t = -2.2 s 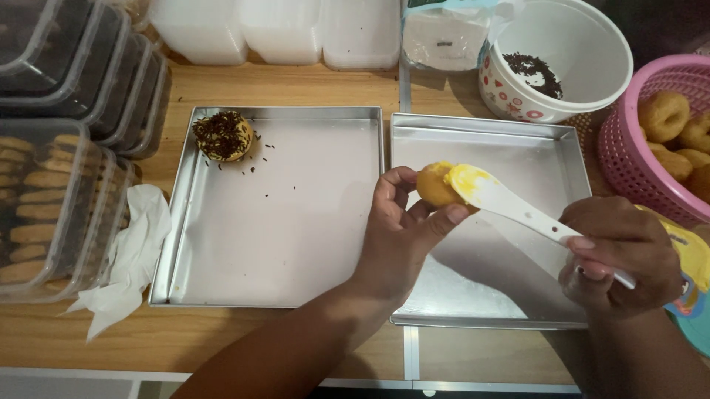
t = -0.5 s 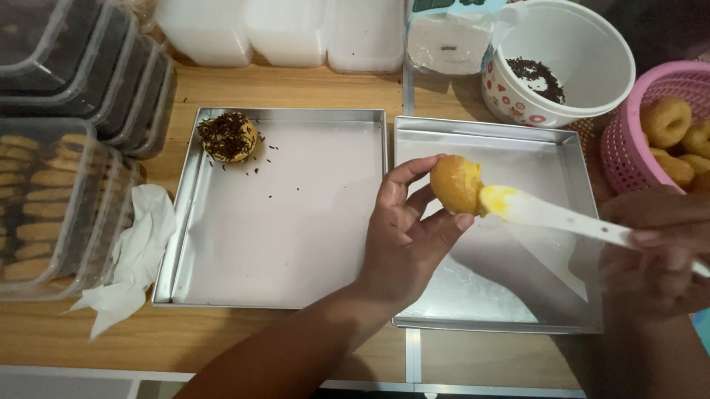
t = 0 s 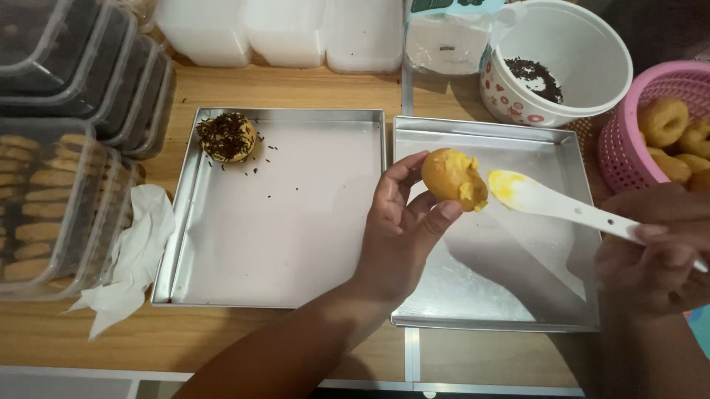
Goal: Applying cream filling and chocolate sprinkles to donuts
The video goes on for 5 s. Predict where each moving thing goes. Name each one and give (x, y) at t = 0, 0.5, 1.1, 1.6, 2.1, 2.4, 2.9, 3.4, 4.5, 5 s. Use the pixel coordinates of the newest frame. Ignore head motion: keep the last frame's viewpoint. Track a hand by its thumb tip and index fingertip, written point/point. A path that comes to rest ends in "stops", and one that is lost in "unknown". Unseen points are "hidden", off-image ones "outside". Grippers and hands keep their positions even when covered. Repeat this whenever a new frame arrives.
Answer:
small ring donut: (454, 180) (457, 187) (460, 196) (468, 203) (470, 203) (472, 206) (474, 201) (467, 188) (478, 209) (482, 211)
white plastic spoon: (588, 215) (583, 216) (593, 181) (588, 201) (596, 202) (589, 203) (604, 200) (592, 207) (591, 215) (593, 217)
left hand: (454, 207)/(427, 159) (463, 214)/(431, 169) (469, 225)/(432, 181) (483, 237)/(442, 186) (486, 238)/(445, 186) (487, 241)/(447, 189) (480, 234)/(448, 185) (457, 208)/(447, 172) (451, 208)/(477, 188) (453, 209)/(480, 191)
right hand: (656, 221)/(635, 238) (672, 229)/(644, 246) (688, 176)/(683, 156) (679, 172)/(655, 185) (676, 173)/(661, 187) (666, 171)/(657, 185) (670, 170)/(662, 182) (682, 185)/(661, 190) (694, 205)/(669, 212) (684, 214)/(661, 229)

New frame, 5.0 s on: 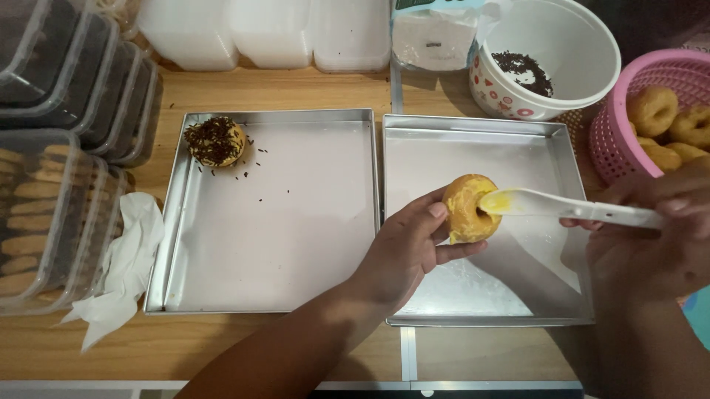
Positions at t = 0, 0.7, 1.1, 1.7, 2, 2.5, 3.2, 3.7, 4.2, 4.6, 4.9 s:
small ring donut: (472, 208) (465, 199) (448, 187) (449, 184) (451, 185) (449, 184) (460, 195) (462, 201) (469, 213) (472, 209) (475, 208)
white plastic spoon: (584, 209) (582, 214) (576, 228) (588, 203) (586, 202) (589, 197) (559, 231) (588, 205) (587, 192) (591, 189) (582, 199)
left hand: (443, 207)/(470, 188) (439, 199)/(462, 180) (437, 199)/(430, 180) (419, 185)/(445, 169) (417, 184)/(451, 173) (424, 191)/(439, 164) (431, 195)/(454, 172) (433, 203)/(456, 175) (444, 212)/(465, 178) (462, 220)/(463, 176) (466, 224)/(461, 179)
right hand: (673, 204)/(651, 220) (679, 234)/(625, 251) (669, 244)/(616, 241) (681, 206)/(658, 209) (675, 199)/(654, 196) (669, 185)/(655, 193) (656, 161)/(629, 188) (689, 211)/(653, 216) (686, 180)/(662, 190) (674, 168)/(661, 184) (660, 174)/(652, 183)

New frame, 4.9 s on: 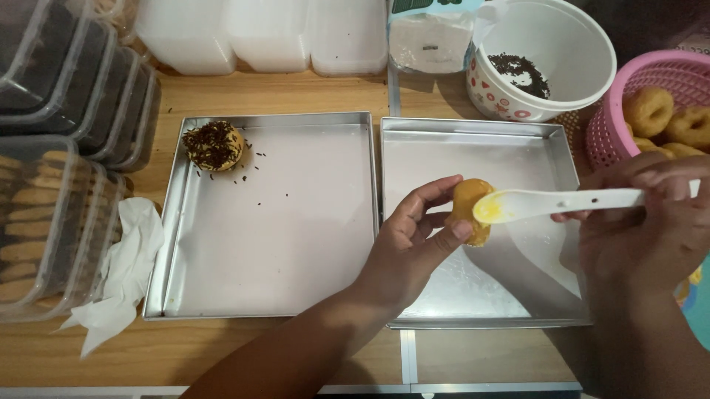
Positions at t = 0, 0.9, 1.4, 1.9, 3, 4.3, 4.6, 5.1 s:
small ring donut: (473, 211) (463, 205) (460, 200) (458, 207) (460, 216) (466, 206) stops
white plastic spoon: (579, 201) (572, 228) (553, 230) (590, 193) (584, 187) (573, 190) (570, 175) (587, 174)
left hand: (464, 226)/(459, 182) (437, 212)/(453, 179) (435, 206)/(447, 180) (428, 211)/(455, 180) (431, 217)/(459, 186) (451, 222)/(452, 177) (467, 237)/(461, 182) (467, 242)/(456, 183)
right hand: (657, 175)/(648, 184) (641, 187)/(626, 214) (575, 245)/(549, 232) (680, 185)/(650, 199) (645, 156)/(644, 175) (620, 166)/(615, 168) (619, 155)/(612, 155) (684, 176)/(655, 181)

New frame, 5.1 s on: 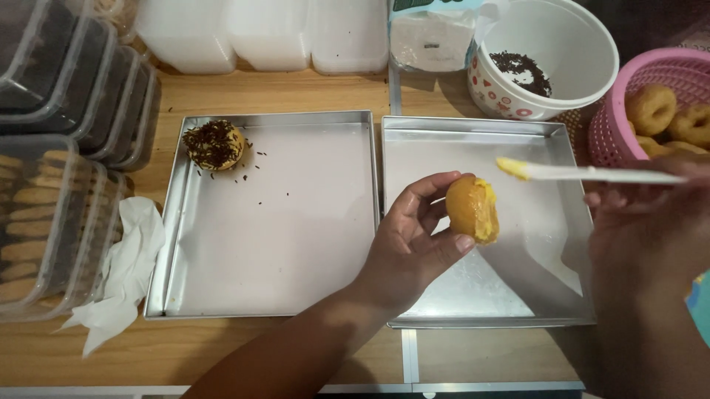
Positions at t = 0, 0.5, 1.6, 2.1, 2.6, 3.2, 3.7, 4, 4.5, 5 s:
small ring donut: (473, 208) (471, 207) (470, 204) (465, 198) (475, 210) (465, 200) (463, 195) (459, 193) (455, 196) (453, 195)
white plastic spoon: (590, 173) (581, 199) (589, 211) (588, 217) (586, 192) (589, 209) (590, 203) (575, 212) (575, 219) (523, 246)
left hand: (470, 241)/(458, 182) (470, 239)/(456, 182) (472, 236)/(456, 176) (462, 224)/(448, 170) (480, 240)/(461, 182) (466, 222)/(451, 173) (442, 204)/(458, 173) (434, 202)/(455, 174) (425, 201)/(453, 177) (427, 199)/(448, 175)
right hand: (689, 175)/(660, 180) (686, 223)/(627, 209) (707, 231)/(630, 212) (699, 215)/(643, 217) (700, 176)/(643, 182) (691, 194)/(646, 198) (677, 180)/(650, 196) (661, 189)/(639, 201) (671, 233)/(631, 219) (577, 296)/(562, 277)

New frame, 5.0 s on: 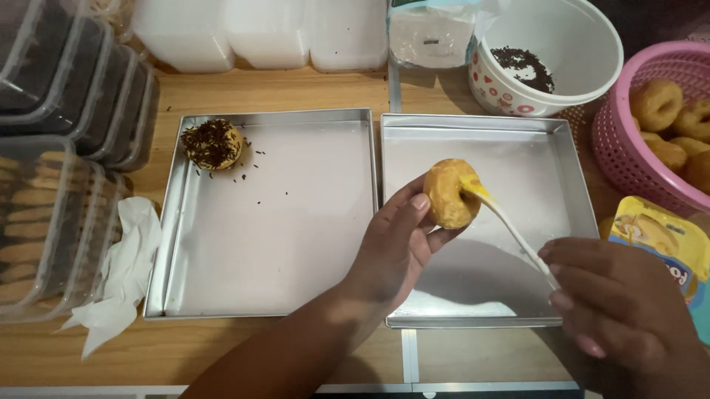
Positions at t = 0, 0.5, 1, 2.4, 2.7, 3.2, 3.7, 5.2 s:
small ring donut: (451, 193) (454, 205) (465, 218) (462, 205) (461, 207) (466, 210) (462, 206) (448, 200)
white plastic spoon: (524, 244) (563, 208) (567, 205) (545, 222) (579, 203) (571, 192) (570, 194) (574, 197)
left hand: (425, 197)/(447, 173) (423, 203)/(459, 175) (437, 213)/(469, 190) (428, 203)/(459, 184) (430, 204)/(462, 184) (437, 209)/(463, 185) (439, 209)/(460, 182) (415, 196)/(452, 180)
right hand: (578, 294)/(563, 275) (652, 183)/(625, 204) (660, 168)/(637, 195) (642, 188)/(611, 208) (679, 184)/(653, 200) (679, 175)/(644, 189) (647, 159)/(627, 179) (669, 164)/(643, 189)

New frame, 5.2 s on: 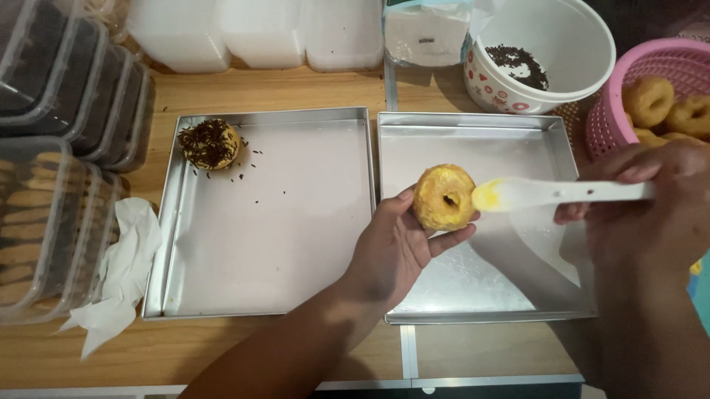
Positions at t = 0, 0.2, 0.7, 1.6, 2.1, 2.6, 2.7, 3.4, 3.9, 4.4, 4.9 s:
small ring donut: (445, 197) (442, 196) (440, 200) (441, 201) (452, 206) (453, 210) (454, 208) (468, 223) (595, 41) (518, 78) (522, 69)
white plastic spoon: (568, 192) (640, 167) outside outside (702, 295) stops
left hand: (412, 194)/(448, 178) (406, 193)/(448, 179) (407, 200)/(444, 181) (411, 200)/(446, 181) (418, 199)/(457, 187) (420, 204)/(453, 190) (419, 202)/(453, 189) (427, 208)/(479, 206) (424, 210)/(467, 242) (425, 212)/(461, 238) (429, 214)/(461, 238)
right hand: (661, 160)/(636, 185) (698, 171)/(673, 185) outside outside outside (565, 64)/(559, 61) (543, 81)/(519, 91) (504, 244)/(454, 190) (598, 78)/(591, 28) (522, 101)/(510, 78) (525, 87)/(518, 64)

